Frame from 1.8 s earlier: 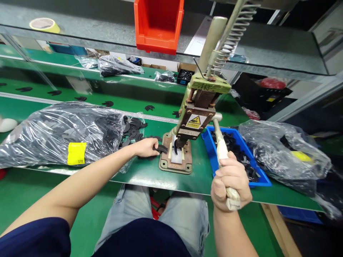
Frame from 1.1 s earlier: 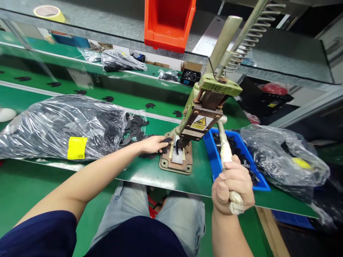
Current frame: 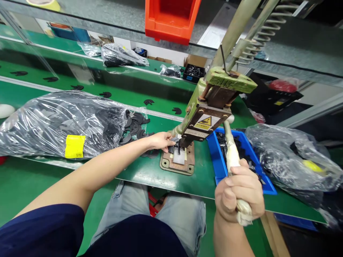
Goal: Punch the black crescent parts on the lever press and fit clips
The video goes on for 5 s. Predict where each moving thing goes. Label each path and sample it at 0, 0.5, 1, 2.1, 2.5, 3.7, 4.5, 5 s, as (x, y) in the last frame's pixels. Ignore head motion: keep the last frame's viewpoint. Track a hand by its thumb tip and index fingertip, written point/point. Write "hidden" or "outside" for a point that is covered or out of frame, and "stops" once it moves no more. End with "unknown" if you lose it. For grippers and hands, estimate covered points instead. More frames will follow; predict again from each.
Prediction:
tape-wrapped press lever: (233, 157) (234, 157) outside stops
black crescent part: (173, 146) (172, 147) (165, 153) (182, 180) (179, 180) (186, 174) (188, 177) (239, 115)
black crescent part: (179, 148) (179, 148) (174, 154) (195, 180) (191, 179) (190, 177) (191, 175) (240, 116)
left hand: (179, 145)/(172, 143) (179, 146)/(173, 145) (174, 150)/(164, 150) (195, 176)/(183, 174) (192, 176)/(182, 173) (190, 170)/(175, 172) (180, 173)/(173, 176) (167, 179)/(161, 183)
right hand: (228, 188)/(228, 195) (234, 187)/(235, 193) (214, 156)/(228, 145) (186, 178)/(188, 176) (185, 177)/(187, 178) (188, 178)/(189, 175) (202, 176)/(199, 175) (242, 113)/(245, 111)

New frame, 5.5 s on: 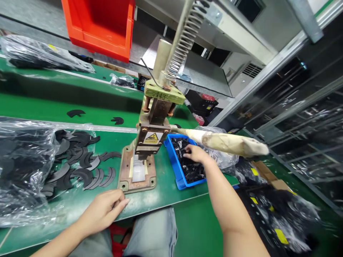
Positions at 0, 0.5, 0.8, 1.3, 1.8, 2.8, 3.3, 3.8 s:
tape-wrapped press lever: (221, 142) (221, 142) (221, 142) (221, 142) (221, 142) (177, 160) stops
small black clip: hidden (182, 156) (184, 156) (145, 203) (139, 208) hidden hidden hidden
black crescent part: (110, 156) (110, 156) (110, 156) (110, 156) (110, 156) (110, 156) (110, 156) (115, 149)
left hand: (127, 201)/(120, 208) (128, 202)/(120, 209) (126, 200)/(122, 205) (136, 210)/(142, 200) (133, 214)/(139, 207) (132, 164)/(137, 163) (104, 155)/(104, 149) (112, 150)/(112, 149)

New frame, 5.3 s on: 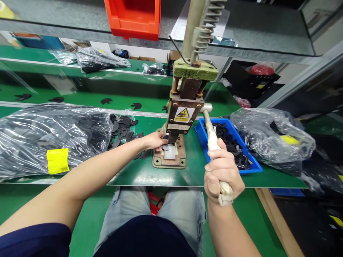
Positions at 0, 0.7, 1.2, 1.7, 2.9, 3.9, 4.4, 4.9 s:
tape-wrapped press lever: (213, 142) (213, 142) (212, 141) (212, 140) (211, 141) (280, 102) stops
black crescent part: (166, 138) (168, 143) (168, 143) (168, 143) (168, 143) (170, 155) (172, 165) (171, 170)
black crescent part: hidden (146, 149) (150, 144) (159, 138) (162, 143) (161, 156) (164, 165) (166, 172)
left hand: (172, 144)/(169, 142) (149, 155)/(142, 151) (152, 150)/(145, 151) (161, 141)/(155, 139) (166, 141)/(163, 141) (162, 152)/(156, 155) (170, 163)/(162, 165) (169, 165)/(156, 171)
right hand: (209, 173)/(208, 177) (208, 171)/(208, 176) (208, 171)/(209, 178) (209, 170)/(210, 177) (208, 170)/(211, 177) (170, 160)/(173, 154) (167, 168)/(167, 167) (170, 174)/(167, 171)

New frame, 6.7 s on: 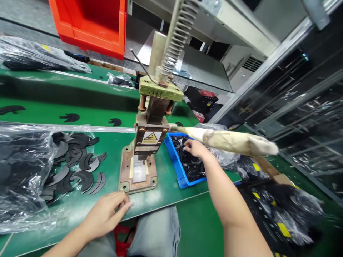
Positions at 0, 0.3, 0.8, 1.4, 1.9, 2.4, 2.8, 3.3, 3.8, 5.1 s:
tape-wrapped press lever: (225, 141) (225, 141) (225, 141) (225, 141) (225, 141) (225, 141) (218, 142) (177, 161) stops
small black clip: hidden (184, 145) (186, 146) (147, 200) (136, 218) (136, 209) (136, 161) hidden hidden hidden
black crescent part: hidden hidden hidden hidden hidden hidden hidden hidden (94, 160) (113, 168)
left hand: (130, 203)/(125, 209) (131, 206)/(126, 211) (132, 205)/(125, 211) (134, 212)/(140, 196) (131, 223)/(138, 214) (127, 211)/(132, 209) (129, 163)/(134, 161) (132, 163)/(136, 163) (95, 167)/(91, 157) (115, 174)/(104, 177)

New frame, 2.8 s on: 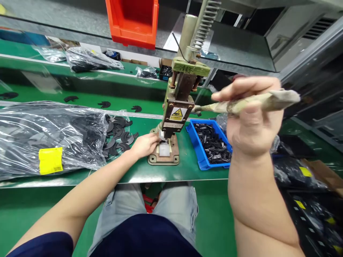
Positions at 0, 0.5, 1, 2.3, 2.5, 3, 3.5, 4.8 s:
tape-wrapped press lever: (244, 105) (201, 135) stops
black crescent part: hidden hidden (132, 137) (146, 142) (153, 138) (159, 140) (160, 138) (163, 140)
left hand: (157, 142)/(161, 141) (160, 142)/(163, 143) (132, 142)/(129, 136) (147, 148)/(140, 149) (155, 142)/(148, 143) (164, 138)/(157, 140) (164, 141)/(161, 140) (134, 148)/(134, 149)
right hand: (253, 101)/(244, 86) (197, 159)/(200, 165) stops

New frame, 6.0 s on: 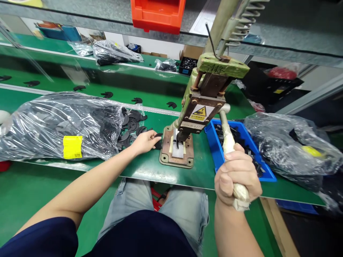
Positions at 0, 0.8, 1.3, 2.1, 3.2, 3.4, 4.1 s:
tape-wrapped press lever: (229, 143) (229, 144) (248, 146) (337, 110) stops
black crescent part: (178, 141) (178, 141) (178, 141) (181, 164) (181, 171) (181, 172) hidden
black crescent part: (159, 141) (171, 140) (171, 141) (168, 163) (174, 174) (178, 174) hidden
left hand: (162, 138)/(157, 140) (175, 139)/(169, 140) (176, 140)/(169, 142) (178, 164)/(168, 166) (182, 170)/(176, 169) (180, 169)/(174, 171) (164, 173)/(160, 177)
right hand: (223, 173)/(224, 180) (225, 173)/(225, 180) (248, 166)/(256, 160) (174, 164)/(175, 163) (184, 177)/(182, 173) (193, 172)/(190, 170) (245, 99)/(249, 99)

